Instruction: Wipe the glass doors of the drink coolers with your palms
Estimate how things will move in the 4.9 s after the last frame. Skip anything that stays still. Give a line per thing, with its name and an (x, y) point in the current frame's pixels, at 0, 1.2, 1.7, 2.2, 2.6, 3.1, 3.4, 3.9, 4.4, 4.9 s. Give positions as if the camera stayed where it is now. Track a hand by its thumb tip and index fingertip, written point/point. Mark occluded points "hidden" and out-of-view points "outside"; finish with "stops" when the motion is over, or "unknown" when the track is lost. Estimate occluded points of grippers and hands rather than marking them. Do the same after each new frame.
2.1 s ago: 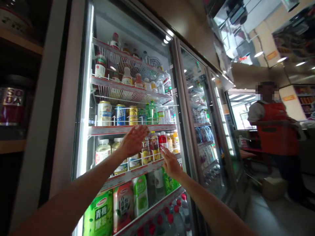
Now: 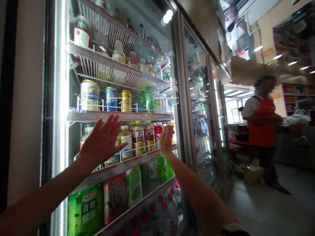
small crumpled white wiping tissue: (166, 130) (173, 134) (163, 132) (161, 130) (163, 134) (169, 137) (140, 144) (154, 138) (167, 145) (180, 143)
left hand: (127, 142)/(123, 119) (126, 156)/(125, 137) (125, 156)/(125, 138) (125, 156)/(124, 138) (125, 156)/(125, 138) (125, 160)/(126, 141) (124, 159)/(126, 142) (111, 162)/(109, 143) (111, 164)/(109, 144) (120, 185)/(121, 166)
right hand: (161, 136)/(164, 126) (166, 137)/(169, 127) (160, 139)/(162, 128) (160, 126)/(160, 121) (158, 141)/(162, 130) (166, 142)/(167, 132) (140, 156)/(137, 143) (151, 148)/(153, 135) (164, 150)/(166, 139) (178, 146)/(179, 138)

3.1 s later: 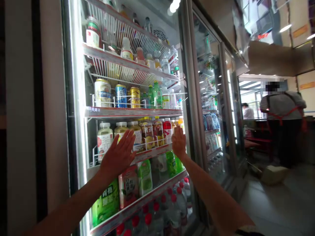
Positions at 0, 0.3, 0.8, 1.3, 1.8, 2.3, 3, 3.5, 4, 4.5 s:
small crumpled white wiping tissue: (177, 131) (150, 138) (163, 132) (176, 140) (190, 138) (179, 144) (184, 150) (189, 153) (184, 166) (162, 179)
left hand: (136, 152)/(136, 134) (136, 151)/(137, 135) (124, 154)/(121, 136) (124, 155)/(122, 136) (132, 174)/(133, 157) (133, 174)/(133, 157) (134, 179)/(134, 164) (136, 180)/(136, 165) (136, 202)/(138, 183) (128, 228)/(131, 204)
right hand: (175, 136)/(176, 126) (149, 149)/(146, 137) (160, 142)/(162, 130) (172, 144)/(174, 134) (187, 140)/(188, 133) (176, 151)/(176, 140) (181, 155)/(183, 144) (187, 158)/(190, 149) (179, 173)/(181, 163) (162, 190)/(159, 178)

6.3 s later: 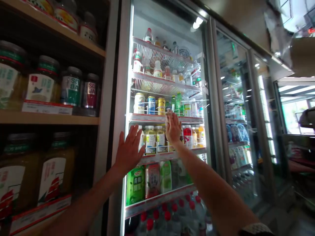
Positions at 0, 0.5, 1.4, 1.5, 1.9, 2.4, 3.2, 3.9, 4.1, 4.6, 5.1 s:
small crumpled white wiping tissue: (170, 115) (190, 120) (186, 125) (191, 126) (195, 132) (198, 133) (176, 151) (189, 154) (194, 154) (190, 161) (193, 168)
left hand: (145, 145)/(142, 129) (151, 140)/(148, 126) (152, 140)/(148, 126) (152, 140)/(148, 125) (152, 140)/(148, 125) (153, 143)/(151, 128) (156, 160)/(157, 146) (157, 176)/(156, 161) (156, 175)/(156, 161) (157, 176)/(156, 162) (154, 191)/(156, 175)
right hand: (166, 122)/(167, 112) (186, 126)/(188, 117) (184, 131)/(184, 121) (187, 131)/(190, 121) (192, 137)/(192, 128) (195, 140)/(196, 132) (178, 162)/(174, 152) (187, 165)/(185, 155) (192, 163)/(193, 153) (186, 172)/(187, 161) (188, 180)/(190, 169)

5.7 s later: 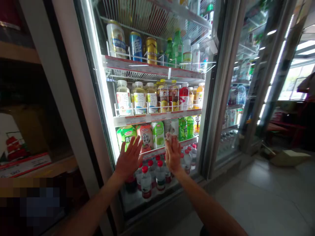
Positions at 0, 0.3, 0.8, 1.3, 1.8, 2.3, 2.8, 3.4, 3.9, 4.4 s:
small crumpled white wiping tissue: (169, 138) (170, 142) (144, 144) (126, 171) (143, 170) (155, 164) (195, 138) (200, 129) (193, 117) (177, 109)
left hand: (143, 153)/(144, 141) (139, 158)/(142, 145) (129, 159)/(131, 146) (119, 161)/(115, 144) (130, 167)/(129, 151) (144, 172)/(146, 157) (156, 166)/(157, 153) (161, 153)/(163, 141) (144, 139)/(143, 126) (145, 141)/(144, 127)
right hand: (167, 150)/(165, 140) (170, 153)/(166, 143) (146, 158)/(139, 149) (132, 178)/(119, 177) (149, 180)/(139, 175) (159, 175)/(152, 166) (189, 148)/(191, 138) (195, 137)/(196, 127) (189, 125)/(190, 115) (175, 123)/(173, 111)

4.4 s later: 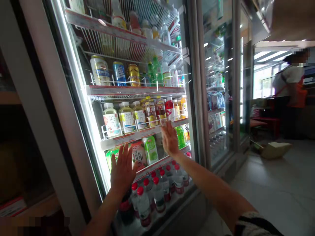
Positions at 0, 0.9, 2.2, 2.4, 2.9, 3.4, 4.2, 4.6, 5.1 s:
small crumpled white wiping tissue: (164, 123) (162, 122) (127, 136) (97, 98) (98, 101) (109, 97) (144, 118) (130, 101) (143, 115)
left hand: (136, 160)/(133, 147) (125, 166)/(120, 153) (129, 149)/(131, 134) (108, 112)/(96, 93) (104, 118)/(99, 97) (116, 110)/(111, 94) (144, 131)/(149, 120) (133, 117)/(135, 104) (143, 129)/(147, 118)
right hand: (165, 136)/(161, 125) (160, 135)/(157, 124) (144, 138)/(143, 126) (144, 138)/(144, 126) (146, 137)/(144, 125) (149, 129)/(150, 117) (158, 125)/(160, 114) stops

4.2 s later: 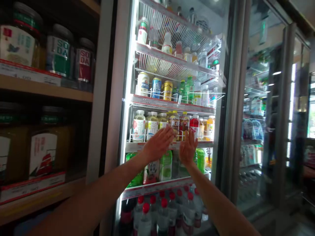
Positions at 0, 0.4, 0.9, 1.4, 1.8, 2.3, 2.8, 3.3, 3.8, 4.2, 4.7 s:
small crumpled white wiping tissue: (171, 131) (162, 113) (170, 128) (165, 121) (157, 126) (151, 130) (151, 126) (168, 116) (196, 124) (207, 118) (211, 135)
left hand: (168, 144)/(175, 134) (162, 128)/(166, 116) (168, 141)/(174, 131) (163, 136)/(169, 124) (154, 143)/(161, 131) (147, 147)/(154, 133) (147, 142)/(155, 130) (167, 132)/(173, 121) (193, 135)/(199, 127) (207, 127)/(212, 119) (209, 148)/(215, 143)
right hand: (182, 141)/(186, 130) (182, 142)/(186, 130) (183, 141)/(186, 130) (183, 142)/(187, 130) (183, 141)/(186, 130) (183, 141)/(186, 130) (182, 141)/(186, 130) (195, 145)/(197, 134) (215, 147)/(215, 137) (222, 148)/(222, 138) (232, 155)/(231, 144)

